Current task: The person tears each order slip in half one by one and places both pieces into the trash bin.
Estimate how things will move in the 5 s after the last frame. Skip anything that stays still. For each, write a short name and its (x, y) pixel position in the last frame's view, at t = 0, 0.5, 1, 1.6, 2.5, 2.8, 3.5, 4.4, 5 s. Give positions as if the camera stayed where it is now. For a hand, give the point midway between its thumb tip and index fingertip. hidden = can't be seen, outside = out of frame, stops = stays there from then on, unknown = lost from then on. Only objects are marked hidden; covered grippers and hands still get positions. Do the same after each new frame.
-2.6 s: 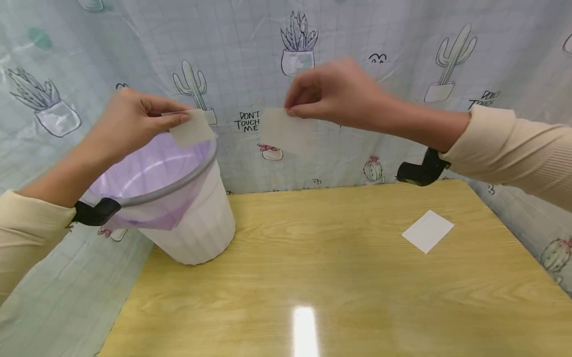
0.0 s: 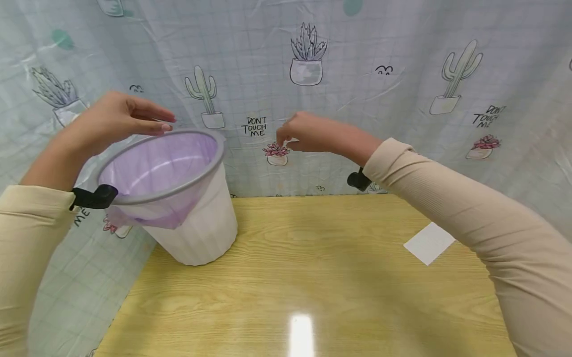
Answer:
left hand: (171, 124) (220, 147) (270, 199) (333, 234) (403, 248) (415, 244) (423, 252) (419, 255) (416, 259)
right hand: (281, 148) (366, 169) (424, 217) (444, 243) (438, 246) (440, 246) (431, 248) (429, 261) (428, 262)

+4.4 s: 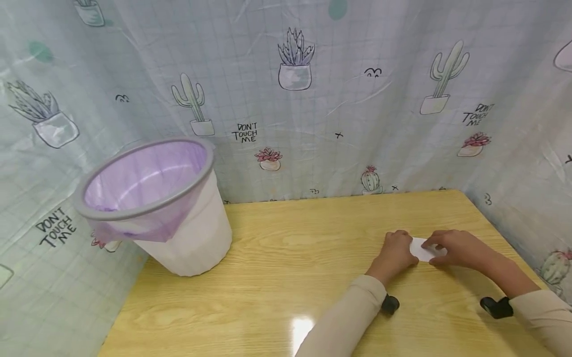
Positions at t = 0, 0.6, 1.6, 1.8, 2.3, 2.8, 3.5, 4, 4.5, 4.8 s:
white paper order slip: (425, 249) (424, 250) (425, 249) (420, 252) (403, 247) (396, 241) (370, 237) (352, 233) (337, 228) (333, 223)
left hand: (415, 253) (412, 258) (416, 255) (410, 249) (401, 236) (392, 229) (369, 223) (348, 218) (333, 211) (329, 211)
right hand: (426, 259) (424, 261) (427, 255) (423, 252) (409, 239) (400, 232) (377, 227) (357, 220) (344, 214) (341, 212)

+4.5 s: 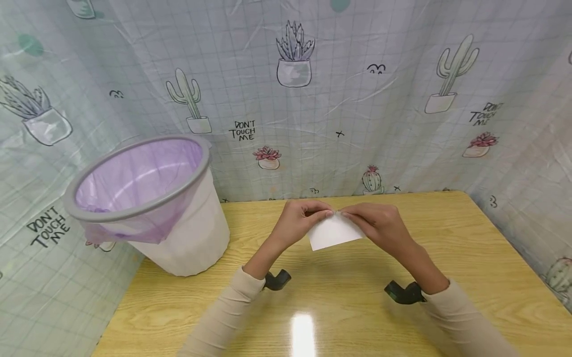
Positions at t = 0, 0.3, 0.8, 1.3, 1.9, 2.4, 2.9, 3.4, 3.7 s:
white paper order slip: (335, 232) (331, 227) (329, 220) (320, 211) (310, 202) hidden hidden hidden hidden
white paper slip half: hidden hidden hidden hidden hidden (259, 192) (220, 186) (197, 170) (185, 163)
white paper slip half: hidden hidden hidden hidden hidden (347, 181) (351, 168) (319, 159) (307, 158)
left hand: (332, 214) (328, 213) (310, 208) (300, 198) (288, 189) (253, 179) (212, 176) (190, 155) (177, 149)
right hand: (344, 217) (340, 215) (343, 208) (338, 200) (329, 191) (347, 173) (351, 159) (319, 148) (307, 145)

